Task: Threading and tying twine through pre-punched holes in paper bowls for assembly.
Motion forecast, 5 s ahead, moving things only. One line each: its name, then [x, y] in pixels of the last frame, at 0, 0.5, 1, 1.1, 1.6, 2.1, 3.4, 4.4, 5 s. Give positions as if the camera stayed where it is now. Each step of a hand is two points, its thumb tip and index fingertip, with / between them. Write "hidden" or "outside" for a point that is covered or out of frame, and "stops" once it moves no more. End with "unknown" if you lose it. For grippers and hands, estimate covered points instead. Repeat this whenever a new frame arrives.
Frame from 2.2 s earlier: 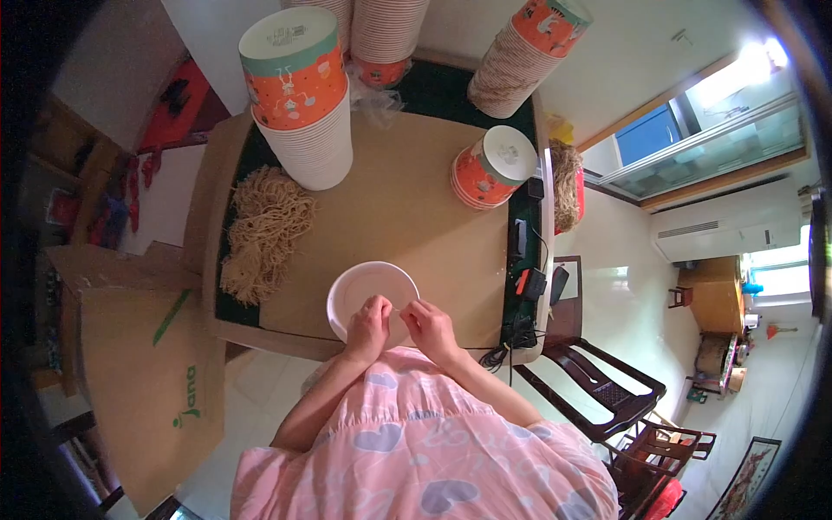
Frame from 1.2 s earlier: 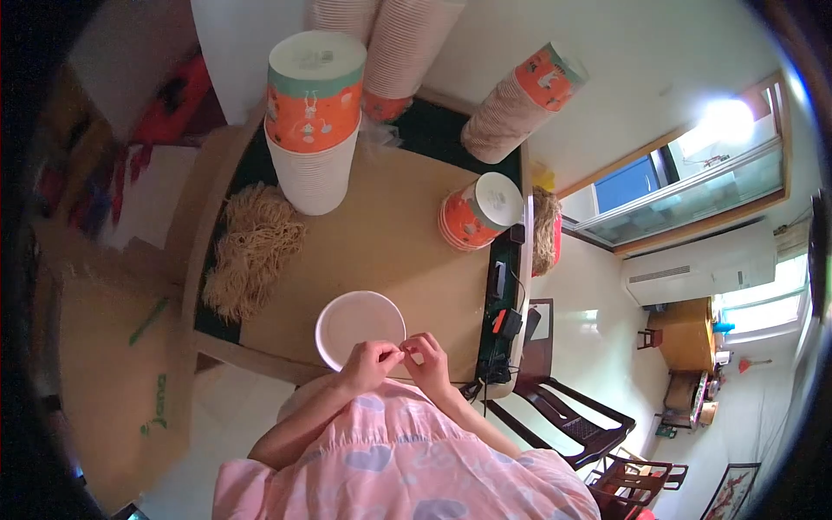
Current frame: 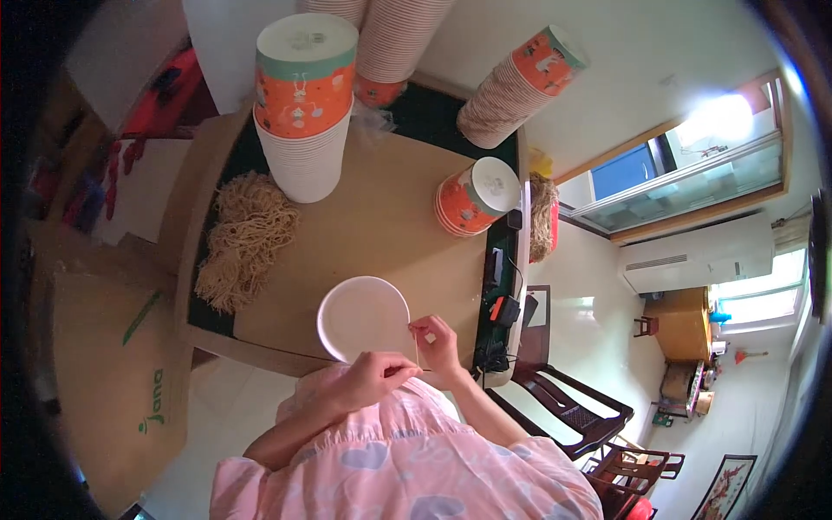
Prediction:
orange paper bowl with white interior: [364, 318] [387, 317] [396, 342] [396, 342] [396, 342] [386, 337] [405, 298] [405, 299] [387, 278]
piece of twine: [417, 352] [383, 295] [345, 295] [347, 295] [331, 295] [350, 293] [375, 313] [381, 316] [390, 310]
left hand: [412, 372]/[415, 373] [348, 311]/[359, 315] [308, 304]/[317, 306] [307, 306]/[316, 308] [286, 307]/[296, 308] [302, 299]/[312, 299] [376, 356]/[380, 347] [389, 362]/[393, 355] [399, 315]/[398, 313]
right hand: [416, 330]/[414, 325] [419, 302]/[420, 285] [553, 243]/[556, 227] [567, 255]/[568, 237] [494, 251]/[491, 244] [404, 299]/[407, 297] [422, 344]/[418, 339] [411, 351]/[403, 339] [384, 401]/[376, 377]

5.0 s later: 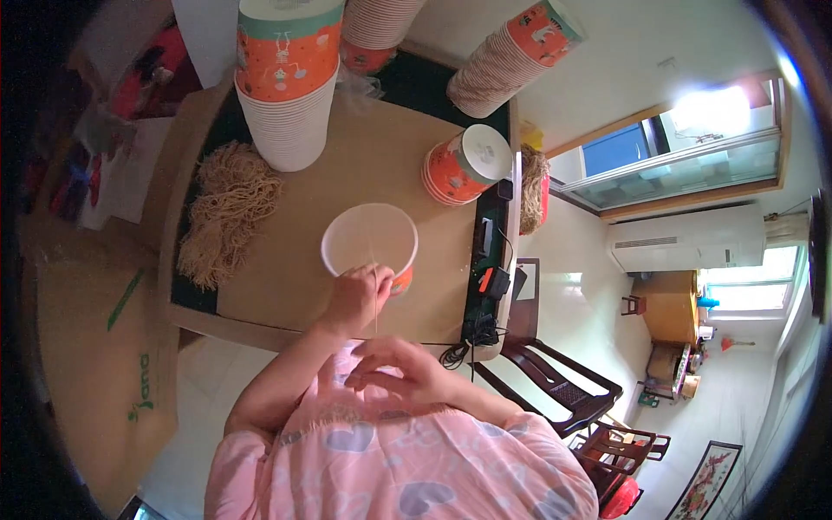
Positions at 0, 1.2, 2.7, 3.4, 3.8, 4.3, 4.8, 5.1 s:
orange paper bowl with white interior: [372, 246] [330, 253] [349, 259] [348, 260] [348, 260] [343, 247] stops
piece of twine: [376, 279] [337, 264] [352, 303] [356, 317] [355, 320] [356, 292] stops
left hand: [385, 285]/[384, 283] [343, 288]/[345, 280] [347, 306]/[339, 313] [345, 324]/[340, 333] [347, 326]/[345, 324] [349, 292]/[359, 279] [340, 294]/[356, 272] [341, 297]/[359, 276]
right hand: [370, 376]/[360, 351] [370, 285]/[368, 281] [361, 323]/[362, 323] [354, 330]/[354, 329] [358, 332]/[358, 331] [373, 295]/[374, 292] [361, 288]/[362, 285] [362, 291]/[363, 291]

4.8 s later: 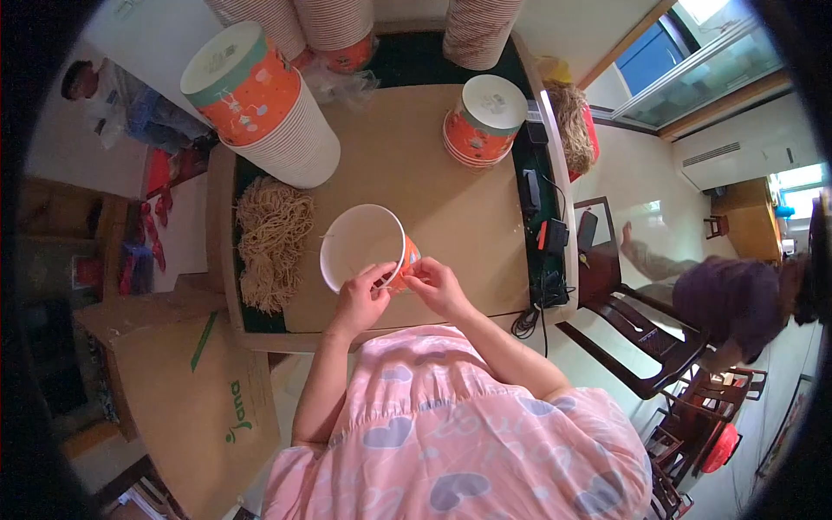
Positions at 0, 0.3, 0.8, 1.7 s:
orange paper bowl with white interior: [368, 250] [372, 248] [383, 263] [390, 271]
piece of twine: [395, 281] [398, 281] [424, 290] [417, 288]
left hand: [384, 288]/[393, 263] [385, 290]/[397, 267] [414, 294]/[422, 285] [411, 287]/[414, 287]
right hand: [406, 276]/[407, 274] [408, 280]/[410, 279] [427, 288]/[424, 289] [428, 295]/[422, 284]

